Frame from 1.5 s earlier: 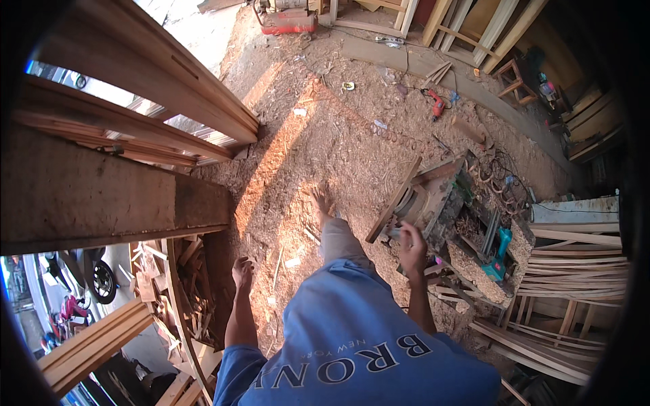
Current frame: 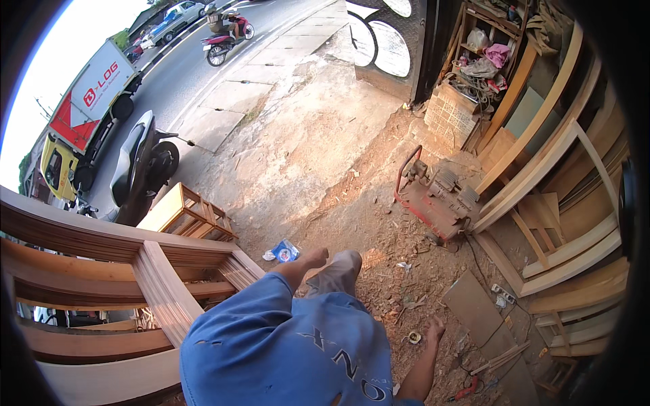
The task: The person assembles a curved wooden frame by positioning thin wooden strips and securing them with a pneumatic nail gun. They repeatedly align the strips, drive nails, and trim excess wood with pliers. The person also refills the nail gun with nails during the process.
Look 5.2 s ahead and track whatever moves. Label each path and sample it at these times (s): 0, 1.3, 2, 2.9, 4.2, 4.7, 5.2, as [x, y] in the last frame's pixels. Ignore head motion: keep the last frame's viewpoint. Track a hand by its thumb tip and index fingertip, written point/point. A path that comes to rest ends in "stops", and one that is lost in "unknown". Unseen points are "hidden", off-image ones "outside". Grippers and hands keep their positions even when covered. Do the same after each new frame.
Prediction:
red air compressor: [439, 200] [435, 196] [437, 210] [405, 279] [348, 360] [349, 375] [347, 374]
orange coiled air hose: hidden [409, 250] [410, 341] [398, 405] outside outside outside
left hand: [323, 257]/[328, 256] [393, 155]/[396, 152] [415, 193]/[417, 203] [400, 313]/[404, 312] [300, 394]/[300, 390] outside outside
right hand: [430, 320]/[433, 317] [404, 250]/[405, 247] [419, 278]/[422, 279] [410, 352]/[418, 354] outside outside outside

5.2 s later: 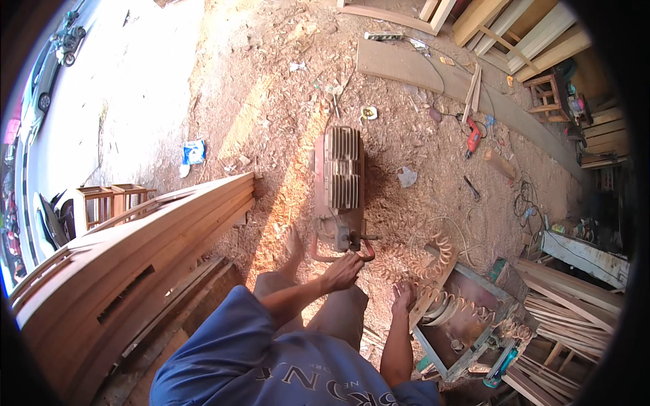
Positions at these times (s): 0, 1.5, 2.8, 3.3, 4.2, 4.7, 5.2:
orange coiled air hose: [432, 276] [449, 269] stops
white power strip: [384, 36] [384, 36] [366, 37] [314, 20] [344, 96] stops
left hand: [356, 274]/[359, 266] [222, 28]/[221, 32] [375, 40]/[377, 37] [325, 21]/[335, 20] [367, 49]/[378, 51] [352, 29]/[353, 32] [270, 119]/[272, 125]
right hand: [406, 281]/[409, 279] [326, 27]/[331, 33] [316, 35]/[320, 40] [309, 49]/[314, 54] [269, 26]/[268, 29] [251, 35]/[253, 40] [203, 105]/[205, 106]

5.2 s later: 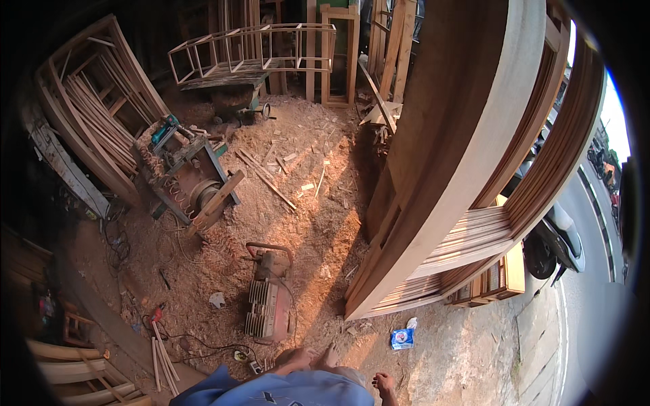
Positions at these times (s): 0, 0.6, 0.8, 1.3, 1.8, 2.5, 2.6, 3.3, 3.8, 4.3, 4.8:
long wooden lattice frame: [252, 53] [252, 53] [252, 53] [252, 53] [252, 53] [252, 53] [252, 53] [252, 53] [247, 57] [242, 64] [233, 65]
left hand: [313, 355]/[313, 351] [323, 244]/[323, 246] [314, 218]/[314, 219] [286, 200]/[286, 203] [258, 188]/[259, 190] [184, 121]/[182, 121] [173, 110]/[171, 110] [223, 93]/[223, 96] [218, 80]/[214, 81] [200, 78]/[195, 79] [192, 79]/[189, 81]
right hand: [375, 374]/[374, 373] [375, 293]/[373, 296] [373, 241]/[371, 244] [339, 193]/[338, 197] [318, 130]/[317, 134] [287, 119]/[287, 123] [284, 106]/[285, 110] [296, 57]/[299, 60] [305, 58]/[310, 62] [305, 62]/[309, 65] [288, 64]/[292, 66]

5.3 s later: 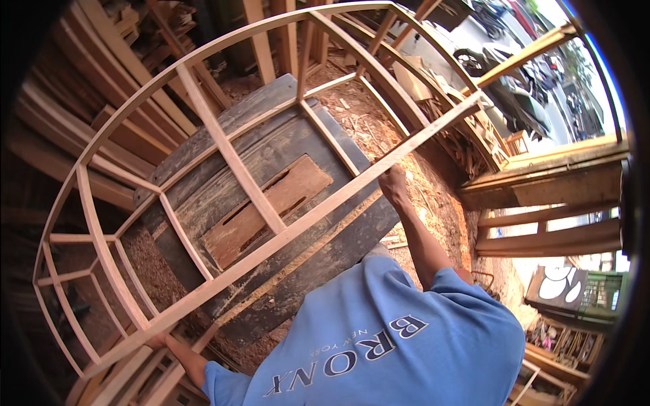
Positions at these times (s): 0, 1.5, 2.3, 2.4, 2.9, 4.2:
long wooden lattice frame: [234, 167] [322, 132] [323, 124] [319, 127] [325, 125] [357, 122]
left hand: [140, 327]/[140, 332] [463, 114]/[461, 86] [464, 107]/[461, 92] [463, 108]/[460, 92] [461, 105]/[461, 89] [451, 85]/[445, 68]
right hand: [376, 165]/[377, 164] [435, 123]/[430, 114] [433, 117]/[428, 109] [431, 117]/[425, 110] [435, 126]/[426, 123] [465, 207]/[464, 200]

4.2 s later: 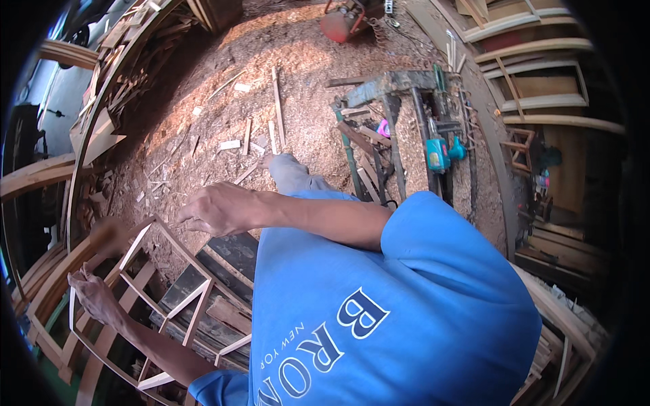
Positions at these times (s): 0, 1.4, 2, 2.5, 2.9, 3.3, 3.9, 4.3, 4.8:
orange coiled air hose: [469, 127] hidden [282, 18] [96, 157] [68, 166] [69, 182] [64, 190] [53, 193] [54, 196]
long wooden lattice frame: [168, 315] [181, 366] [177, 372] [158, 369] [169, 367] [177, 368] [179, 369] [163, 364] [171, 368]
teal pneumatic nail gun: [442, 152] [461, 122] outside [35, 154] [19, 220] [31, 244] [35, 249] [33, 241] [35, 251]
left hand: [81, 267]/[72, 275] [92, 264]/[78, 283] [94, 267]/[79, 283] [95, 267]/[79, 282] [98, 270]/[80, 284] [99, 272]/[84, 282] [98, 269]/[90, 283] stops
right hand: [195, 229]/[186, 221] [448, 116]/[449, 94] outside [50, 144]/[45, 136] [21, 223]/[21, 203] [29, 249]/[25, 232] [35, 270]/[32, 263] [34, 275]/[34, 272] [34, 277]/[36, 278]

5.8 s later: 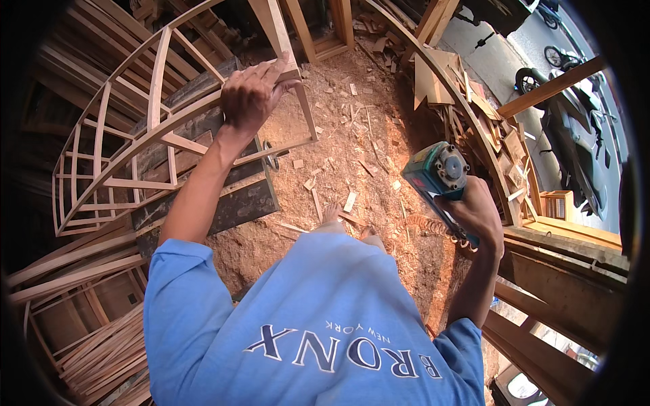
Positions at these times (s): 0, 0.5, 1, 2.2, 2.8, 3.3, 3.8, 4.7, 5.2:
orange coiled air hose: [432, 225] [431, 203] [397, 170] [426, 195] [481, 259] [483, 245] [450, 256] [393, 160] [400, 161]
teal pneumatic nail gun: [439, 181] [433, 90] [321, 25] [439, 81] [427, 200] [421, 188] [420, 189] [326, 15] [320, 19]
right hand: [440, 203]/[442, 186] [439, 125]/[438, 110] [320, 18]/[296, 23] [445, 114]/[446, 101] [425, 216]/[430, 206] [417, 201]/[426, 196] [417, 204]/[424, 196] [337, 21]/[344, 26] [325, 21]/[325, 26]

